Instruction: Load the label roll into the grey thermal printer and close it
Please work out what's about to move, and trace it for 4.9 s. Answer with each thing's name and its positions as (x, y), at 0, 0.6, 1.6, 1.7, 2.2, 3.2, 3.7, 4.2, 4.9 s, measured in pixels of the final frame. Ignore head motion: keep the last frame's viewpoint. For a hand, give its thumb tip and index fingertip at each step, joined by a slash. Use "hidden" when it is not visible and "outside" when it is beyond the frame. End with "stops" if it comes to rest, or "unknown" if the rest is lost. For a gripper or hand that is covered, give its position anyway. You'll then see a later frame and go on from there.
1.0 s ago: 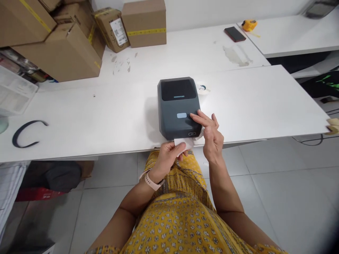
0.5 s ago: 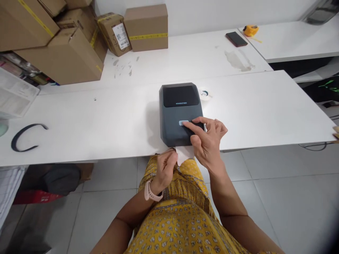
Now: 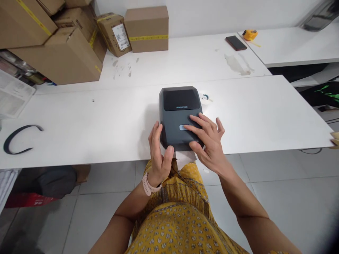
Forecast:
grey thermal printer with hinged lid: (181, 119) (183, 108) (181, 94) stops
thin, nearly used-up paper roll: hidden (178, 120) (178, 120) (178, 120) (180, 121) (219, 116) stops
thick white label roll: (205, 100) (205, 100) (205, 100) (205, 100) (205, 100) (205, 100) (205, 100) (194, 106) (176, 116)
left hand: (170, 147)/(162, 126) (165, 117)/(154, 100) (170, 119)/(157, 102) (171, 119)/(158, 101) (168, 119)/(150, 97) (167, 119)/(155, 99) (168, 119)/(156, 99) (167, 120)/(156, 99) (165, 122)/(155, 99)
right hand: (190, 141)/(186, 126) (219, 80)/(239, 18) (183, 102)/(177, 98) (179, 116)/(174, 112) (177, 122)/(175, 119) (220, 120)/(215, 112) (201, 111)/(200, 97) unknown

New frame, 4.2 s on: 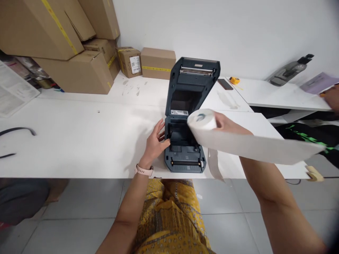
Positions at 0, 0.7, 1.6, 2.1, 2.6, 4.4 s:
grey thermal printer with hinged lid: (185, 118) (185, 118) (185, 118) (185, 118) (185, 119) (188, 136)
thick white label roll: (197, 130) (182, 137) (182, 137) (180, 134) (181, 133) hidden
left hand: (173, 139)/(163, 119) (171, 140)/(163, 119) (171, 139)/(172, 115) (168, 140)/(167, 117) (171, 139)/(168, 119) (180, 158)/(167, 138)

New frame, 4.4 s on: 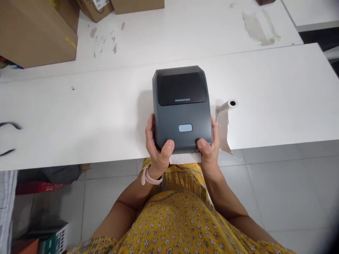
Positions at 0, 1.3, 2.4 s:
grey thermal printer with hinged lid: (182, 109) (182, 117) (182, 117)
right hand: (197, 139)/(207, 113) (195, 147)/(183, 131) (219, 156)/(216, 121)

